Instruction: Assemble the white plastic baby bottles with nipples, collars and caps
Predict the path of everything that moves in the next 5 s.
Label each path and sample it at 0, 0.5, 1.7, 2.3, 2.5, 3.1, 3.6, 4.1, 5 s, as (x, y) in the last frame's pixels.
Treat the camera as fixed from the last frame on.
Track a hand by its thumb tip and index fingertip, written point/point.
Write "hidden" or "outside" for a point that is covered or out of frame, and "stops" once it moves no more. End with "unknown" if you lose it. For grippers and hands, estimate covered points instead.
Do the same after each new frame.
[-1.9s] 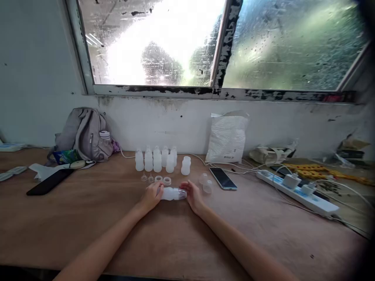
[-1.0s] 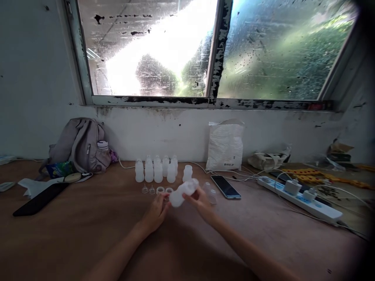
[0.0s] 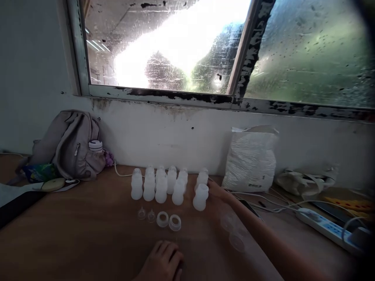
capped white baby bottle: (202, 179) (193, 181) stops
white screw collar: (175, 222) (175, 222) (175, 226) (179, 234) (180, 231) (185, 224) (181, 241) (178, 241) (178, 250)
clear silicone nipple: (151, 215) (151, 215) hidden hidden (150, 217) (181, 258) (178, 258) (175, 253) (178, 253)
left hand: (178, 266)/(181, 261) (178, 270)/(183, 264) (150, 238)/(160, 230) (146, 231)/(155, 218) (146, 232)/(155, 217) outside/(189, 259) outside/(187, 261) outside/(184, 264) (167, 269)/(174, 260)
right hand: (203, 190)/(200, 187) (196, 190)/(192, 187) (182, 253)/(177, 233) (183, 247)/(183, 237) (183, 248)/(183, 237) (191, 240)/(189, 230) (188, 260)/(184, 242) (184, 262)/(181, 246) (184, 272)/(179, 244)

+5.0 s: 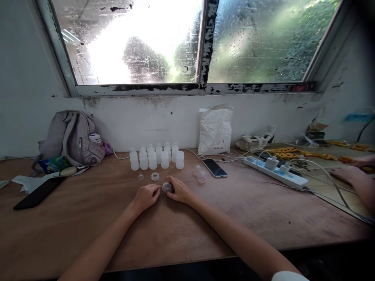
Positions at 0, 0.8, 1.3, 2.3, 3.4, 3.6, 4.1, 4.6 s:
white screw collar: (166, 187) (167, 187) (165, 187) (163, 187) (174, 179) stops
clear silicone nipple: (166, 189) (167, 188) (165, 188) (163, 187) (174, 179) (175, 179) (173, 177) (173, 177)
left hand: (159, 190)/(163, 188) (161, 193)/(167, 190) (162, 193)/(167, 184) (162, 189)/(163, 185) (172, 178)/(173, 178) stops
right hand: (169, 192)/(165, 180) (167, 189)/(167, 183) (167, 183)/(168, 184) (166, 188)/(163, 184) (176, 180)/(173, 177) stops

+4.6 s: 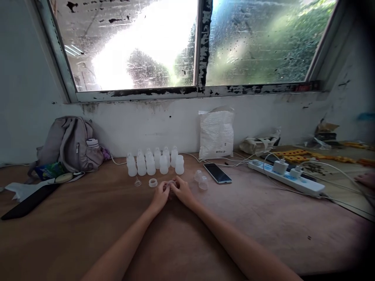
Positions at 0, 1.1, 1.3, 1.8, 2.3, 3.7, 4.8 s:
left hand: (171, 185)/(172, 185) (167, 186)/(170, 185) (167, 186)/(169, 185) (168, 186)/(169, 185) (167, 188)/(168, 185) (167, 187)/(169, 185) (168, 193)/(168, 184)

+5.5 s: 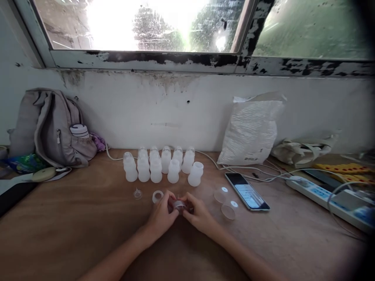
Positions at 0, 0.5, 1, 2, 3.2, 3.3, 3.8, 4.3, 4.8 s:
white screw collar: (179, 205) (179, 204) (182, 209) (181, 208) (175, 213) (176, 213) (178, 207) (177, 207) (185, 199)
clear silicone nipple: (179, 202) (179, 203) (182, 208) (181, 207) (175, 212) (176, 212) (178, 204) (177, 205) (185, 198)
left hand: (174, 210)/(175, 202) (178, 209)/(177, 202) (182, 210)/(181, 206) (180, 213)/(180, 204) (172, 210)/(174, 206) (173, 210)/(175, 206) (175, 213)/(177, 197) (180, 208)/(180, 201) (175, 186)/(176, 174)
right hand: (184, 211)/(179, 205) (185, 207)/(180, 201) (185, 208)/(183, 207) (186, 210)/(183, 205) (182, 225)/(176, 212) (181, 225)/(176, 213) (179, 213)/(182, 198) (182, 214)/(177, 200) (184, 205)/(184, 195)

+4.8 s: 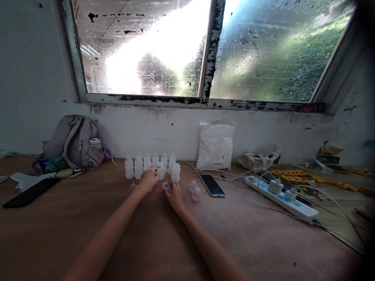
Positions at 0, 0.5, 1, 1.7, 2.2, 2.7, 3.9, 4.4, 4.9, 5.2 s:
white screw collar: (166, 186) (166, 185) (172, 179) (169, 184) (166, 184) (167, 185) (166, 186) (166, 186) (166, 190) (165, 190)
clear silicone nipple: (166, 185) (166, 185) (172, 176) (170, 181) (167, 181) (168, 181) (167, 181) (167, 181) (167, 185) (164, 186)
white baby bottle body: (161, 171) (162, 174) (170, 195) (169, 197) (166, 198) (164, 201) stops
left hand: (159, 175)/(161, 168) (163, 167)/(162, 168) (171, 186)/(171, 183) (174, 199)/(172, 186) (172, 199)/(171, 187) (169, 203)/(170, 196) (170, 201)/(168, 185) (172, 202)/(169, 188) (171, 204)/(167, 185) (171, 204)/(167, 186)
right hand: (165, 190)/(166, 183) (165, 187)/(168, 182) (173, 179)/(173, 176) (166, 185)/(169, 180) (162, 188)/(165, 181) (162, 185)/(162, 184) (165, 182)/(162, 180) (165, 182)/(163, 182) (162, 185)/(162, 185) (166, 184)/(161, 183)

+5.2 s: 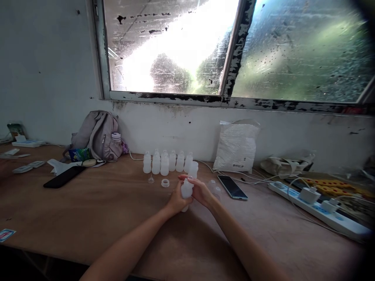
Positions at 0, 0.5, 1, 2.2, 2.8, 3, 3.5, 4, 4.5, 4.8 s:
clear silicone nipple: (186, 180) (187, 177) (186, 178) hidden (190, 181) (189, 180) (191, 181) (194, 181) (195, 182) (185, 176)
left hand: (192, 199)/(188, 181) (190, 197)/(186, 185) (190, 196)/(187, 183) (191, 198)/(194, 196) (194, 202)/(194, 201) (196, 203)/(197, 198) (193, 201)/(192, 190) (192, 194)/(188, 181) (191, 197)/(188, 187) (189, 193)/(184, 184)

